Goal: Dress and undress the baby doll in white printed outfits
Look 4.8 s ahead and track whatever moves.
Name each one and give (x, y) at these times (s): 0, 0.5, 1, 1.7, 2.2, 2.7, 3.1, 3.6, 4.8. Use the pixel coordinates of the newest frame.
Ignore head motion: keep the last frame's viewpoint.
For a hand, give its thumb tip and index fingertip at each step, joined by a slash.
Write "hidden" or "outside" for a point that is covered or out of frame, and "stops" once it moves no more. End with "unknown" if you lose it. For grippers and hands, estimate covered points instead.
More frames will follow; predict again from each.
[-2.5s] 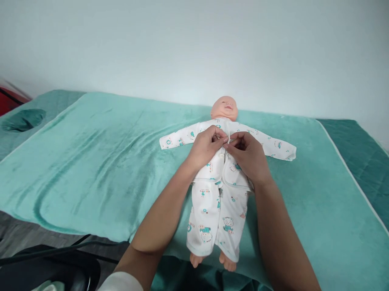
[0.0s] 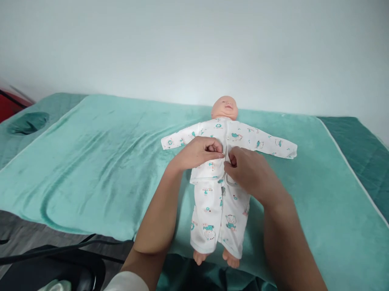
left hand: (224, 155)/(219, 157) (231, 153)/(225, 155) (230, 152)/(224, 153) (230, 155)/(227, 152) (227, 153)/(223, 151) (222, 160)/(221, 156) (223, 154)/(228, 154) (208, 128)/(213, 122) (193, 142)/(191, 129)
right hand: (231, 162)/(235, 167) (229, 152)/(232, 163) (227, 152)/(228, 163) (231, 145)/(231, 154) (230, 146)/(231, 156) (229, 148)/(230, 158) (234, 147)/(234, 158) (231, 144)/(227, 132) (255, 141)/(258, 131)

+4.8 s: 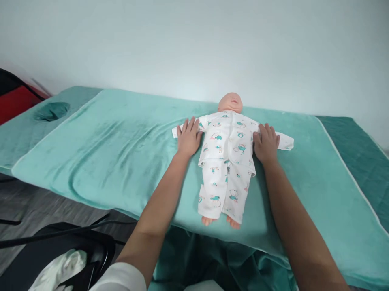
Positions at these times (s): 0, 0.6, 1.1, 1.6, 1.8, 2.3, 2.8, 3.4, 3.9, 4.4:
left hand: (200, 132)/(199, 120) (173, 136)/(174, 124) (175, 138)/(173, 127) (190, 162)/(192, 152) (198, 184)/(202, 178) (215, 213)/(211, 199) (218, 221)/(215, 215) (221, 227)/(220, 217) (199, 192)/(199, 187) (213, 140)/(215, 135)
right hand: (256, 133)/(259, 125) (276, 150)/(286, 144) (277, 148)/(287, 143) (258, 175)/(268, 162) (244, 212)/(247, 196) (237, 222)/(239, 224) (247, 228)/(249, 228) (240, 233)/(239, 231) (255, 217)/(254, 214) unknown

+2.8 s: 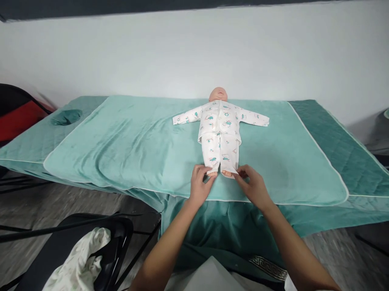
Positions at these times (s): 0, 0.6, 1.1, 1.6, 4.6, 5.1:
cream printed baby outfit: (79, 262) (79, 262) (79, 262) (79, 262) hidden (273, 138)
left hand: (215, 175)/(212, 170) (217, 178)/(216, 170) (199, 156)/(198, 153) (206, 121)/(207, 119) (221, 154)/(216, 144) (199, 133)/(202, 130)
right hand: (235, 174)/(237, 175) (230, 175)/(229, 175) (240, 166)/(240, 166) unknown

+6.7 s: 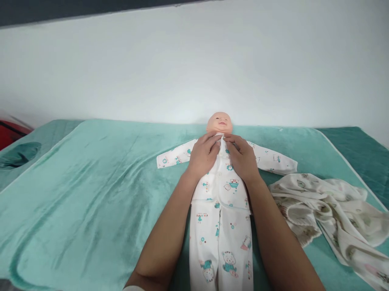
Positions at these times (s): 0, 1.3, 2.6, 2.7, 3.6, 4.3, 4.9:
left hand: (218, 143)/(224, 137) (218, 152)/(224, 148) (217, 158)/(223, 152) (217, 158)/(223, 152) (216, 157)/(223, 152) (217, 163)/(226, 159) (221, 176)/(218, 178)
right hand: (229, 143)/(223, 142) (228, 153)/(227, 139) (227, 166)/(218, 157) (227, 166)/(218, 155) (230, 164)/(221, 158) (236, 161)/(231, 162) (224, 168)/(222, 176)

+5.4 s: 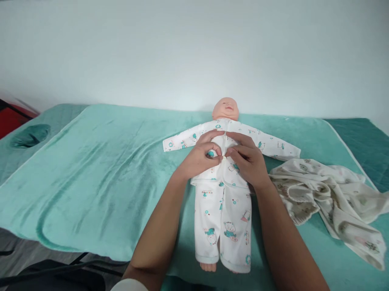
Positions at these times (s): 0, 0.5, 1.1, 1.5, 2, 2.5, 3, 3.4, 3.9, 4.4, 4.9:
left hand: (221, 157)/(221, 160) (224, 156)/(223, 158) (226, 158)/(223, 159) (225, 158)/(221, 160) (223, 157)/(223, 160) (226, 158)/(225, 158) (176, 133)/(173, 135) (193, 133)/(192, 130) (198, 129)/(197, 133) (187, 129)/(186, 133) (189, 129)/(188, 133)
right hand: (230, 150)/(225, 156) (230, 149)/(226, 156) (231, 148)/(226, 155) (230, 149)/(225, 156) (229, 150)/(225, 160) (224, 154)/(233, 156) (268, 139)/(269, 144) (248, 138)/(255, 129) (245, 126)/(240, 124) (259, 128)/(252, 120) (199, 135)/(198, 133)

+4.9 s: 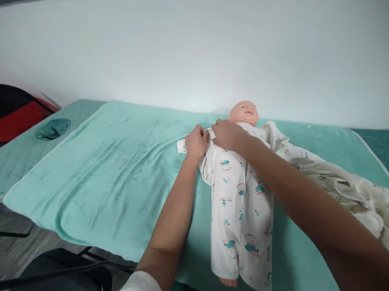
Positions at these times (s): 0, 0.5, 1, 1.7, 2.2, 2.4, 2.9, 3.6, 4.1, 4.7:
baby doll: (241, 178) (242, 178) (248, 179) (260, 181) (251, 184) (250, 185) (245, 180) (239, 177) (232, 171) (228, 171)
white baby shirt with teal print: (237, 149) (234, 153) (223, 156) (224, 158) (227, 160) (229, 160) (250, 157) (274, 159) stops
left hand: (205, 131)/(203, 136) (205, 132)/(204, 137) (201, 134)/(201, 137) (197, 142)/(194, 140) (198, 144)/(199, 125) (203, 146)/(205, 131) (207, 149)/(210, 132) (284, 153)/(280, 145) (273, 141)/(274, 131) (267, 145)/(271, 142)
right hand: (216, 138)/(214, 136) (211, 146)/(212, 139) (217, 139)/(213, 131) (230, 132)/(229, 123) (218, 139)/(216, 132) (231, 135)/(228, 133) (277, 148)/(277, 138) (282, 147)/(278, 139) (291, 147)/(287, 137) (290, 148)/(286, 138)

